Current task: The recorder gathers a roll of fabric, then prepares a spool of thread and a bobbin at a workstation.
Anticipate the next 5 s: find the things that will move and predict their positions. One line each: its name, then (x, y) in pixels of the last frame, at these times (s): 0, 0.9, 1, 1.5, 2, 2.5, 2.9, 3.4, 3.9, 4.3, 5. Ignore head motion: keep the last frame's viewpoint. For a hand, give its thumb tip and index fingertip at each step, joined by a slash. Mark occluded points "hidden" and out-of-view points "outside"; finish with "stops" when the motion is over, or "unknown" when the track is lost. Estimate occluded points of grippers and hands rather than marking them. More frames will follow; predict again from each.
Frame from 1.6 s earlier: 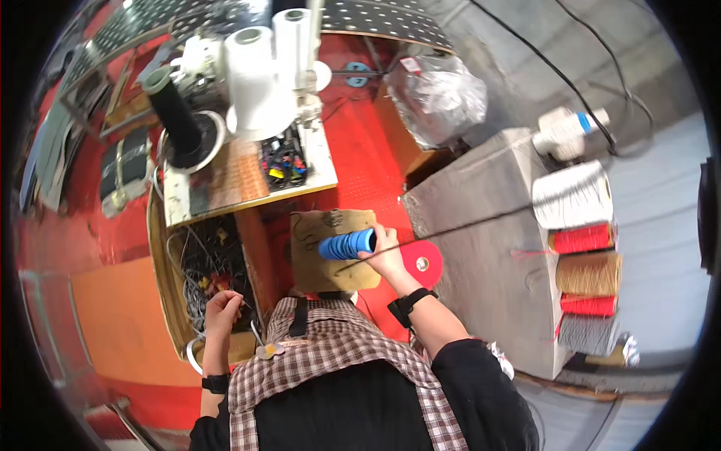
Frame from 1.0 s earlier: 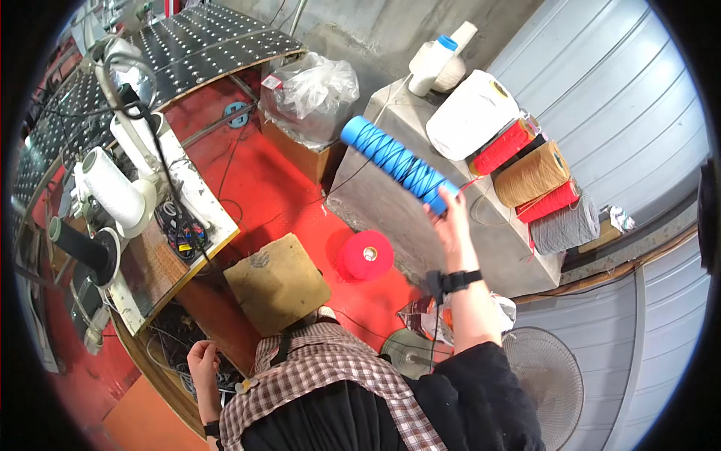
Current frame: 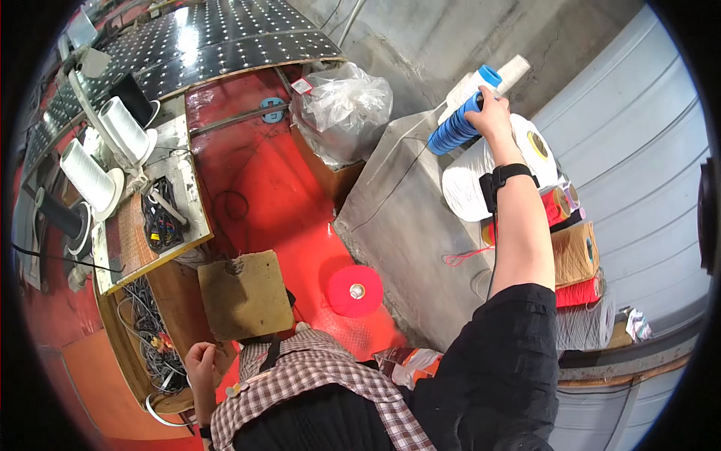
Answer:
tan yarn spool: (572, 254) (572, 254) (572, 254) (572, 254) (556, 256) (542, 258) (531, 292) (299, 302) (224, 290) stops
sewing needle: hidden hidden hidden hidden hidden hidden hidden (213, 370) hidden hidden (199, 363)
left hand: (210, 347)/(213, 348) (214, 352)/(216, 353) (213, 349)/(215, 350) (235, 325)/(240, 326) (238, 333)/(239, 329) (221, 341)/(226, 342) (215, 337)/(216, 337) (204, 366)/(208, 366) (197, 399)/(199, 398) (190, 389)/(192, 387) (184, 360)/(189, 360)
right hand: (470, 114)/(481, 86) (478, 103)/(493, 78) (464, 98)/(485, 70) (577, 226)/(587, 224) (412, 91)/(426, 82) (567, 247)/(584, 241) (555, 278)/(573, 255) (318, 322)/(310, 288) (236, 313)/(222, 292) (246, 272)/(246, 265) (297, 207)/(294, 209)

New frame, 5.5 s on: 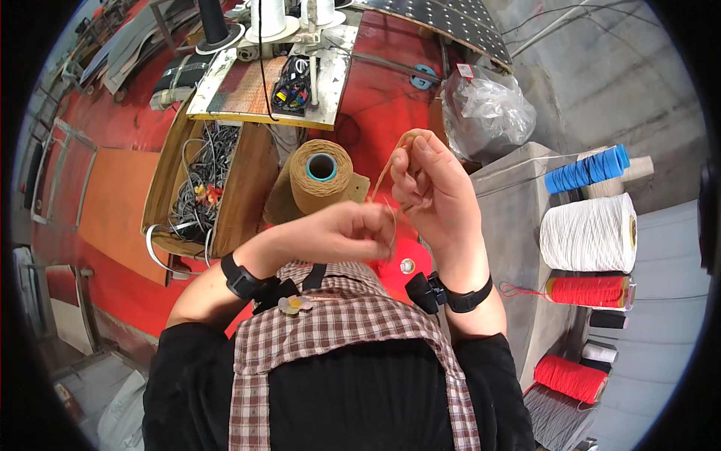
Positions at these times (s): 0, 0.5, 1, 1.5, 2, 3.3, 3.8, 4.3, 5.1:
sewing needle: (257, 223) (270, 239) (287, 217) (289, 220) (275, 206) hidden hidden hidden hidden
left hand: (390, 253)/(390, 257) (263, 223)/(267, 225) (269, 197)/(277, 196) (280, 203)/(287, 203) (263, 186)/(270, 187) (304, 199)/(330, 172) (303, 191)/(318, 190) (323, 205)/(330, 205) (316, 193)/(322, 192)
right hand: (423, 138)/(410, 138) (429, 141)/(427, 145) (390, 174)/(390, 160) (403, 203)/(409, 196) (411, 193)/(410, 184) (327, 210)/(322, 206) (341, 202)/(341, 198) (334, 199)/(329, 196) (329, 202)/(327, 205)

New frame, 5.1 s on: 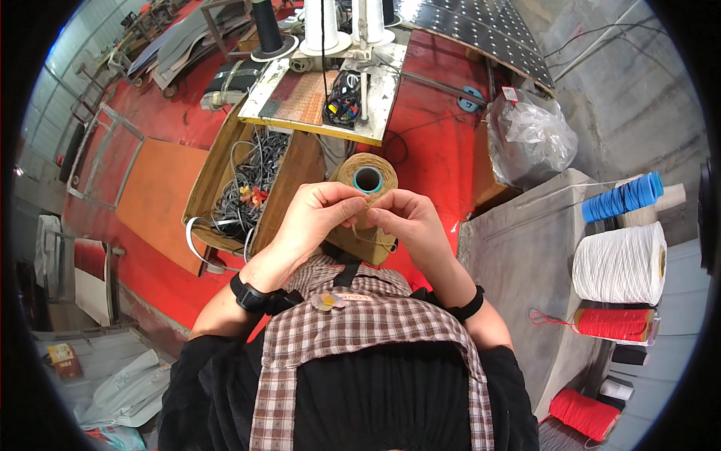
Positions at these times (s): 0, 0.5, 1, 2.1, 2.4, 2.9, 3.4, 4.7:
left hand: (362, 202)/(367, 201) (354, 198)/(357, 198) (352, 202)/(357, 199) (351, 205)/(356, 202) (352, 206)/(353, 204) (352, 202)/(357, 200) (350, 201)/(354, 199) (345, 204)/(347, 203)
right hand: (373, 211)/(371, 214) (364, 215)/(356, 204) (378, 196)/(377, 202) (363, 207)/(360, 209) (362, 204)/(364, 206) (364, 198)/(365, 202) (369, 201)/(368, 195) (366, 204)/(365, 209)

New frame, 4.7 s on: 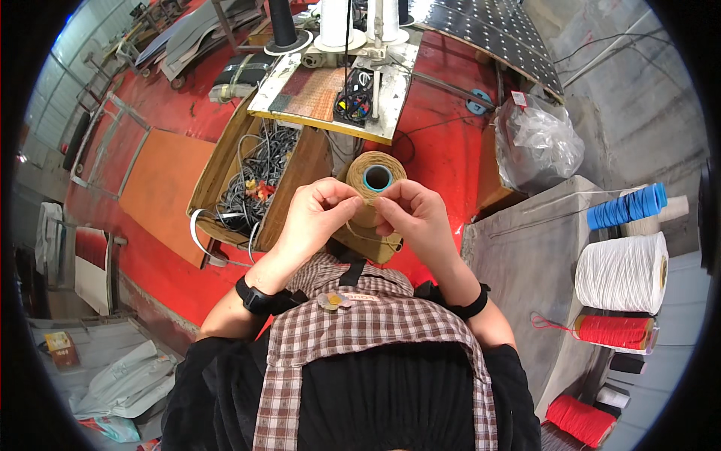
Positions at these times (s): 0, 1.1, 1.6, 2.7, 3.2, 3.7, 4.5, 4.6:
black yarn strand: hidden hidden hidden (351, 69) (366, 91) (349, 128) (352, 139) (352, 139)
left hand: (358, 201)/(359, 200) (361, 213)/(364, 214) (363, 214)/(368, 210) (335, 210)/(344, 188) (351, 175)/(369, 155) (366, 193)/(368, 187) (361, 193)/(368, 194) (361, 193)/(367, 193)
right hand: (380, 201)/(378, 207) (370, 212)/(370, 210) (372, 207)/(383, 212) (373, 139)/(374, 119) (367, 170)/(371, 166) (394, 198)/(390, 192) (377, 208)/(368, 202) (376, 208)/(368, 201)

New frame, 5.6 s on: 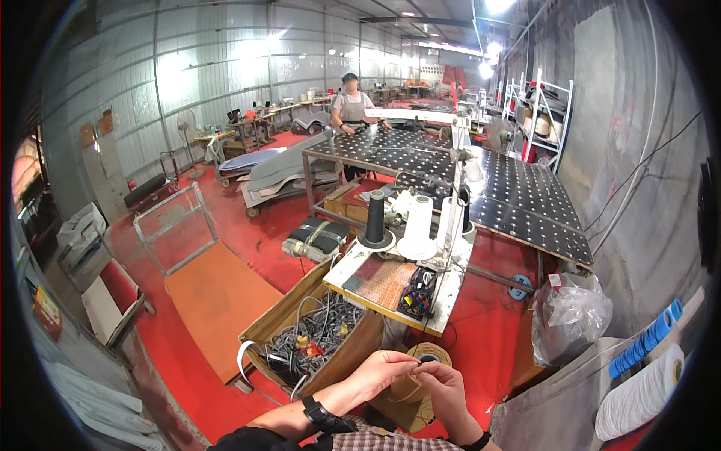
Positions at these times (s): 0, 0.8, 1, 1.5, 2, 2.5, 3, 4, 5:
left hand: (411, 364)/(417, 362) (368, 325)/(373, 328) (368, 325)/(374, 327) (374, 333)/(378, 336) (386, 353)/(390, 354) (411, 370)/(413, 370) (408, 369)/(410, 368) (401, 369)/(402, 367) (399, 367)/(400, 365)
right hand: (421, 375)/(416, 371) (374, 335)/(379, 329) (374, 333)/(379, 328) (380, 342)/(382, 337) (397, 358)/(394, 357) (421, 383)/(419, 380) (430, 385)/(429, 382) (424, 386)/(425, 382) unknown

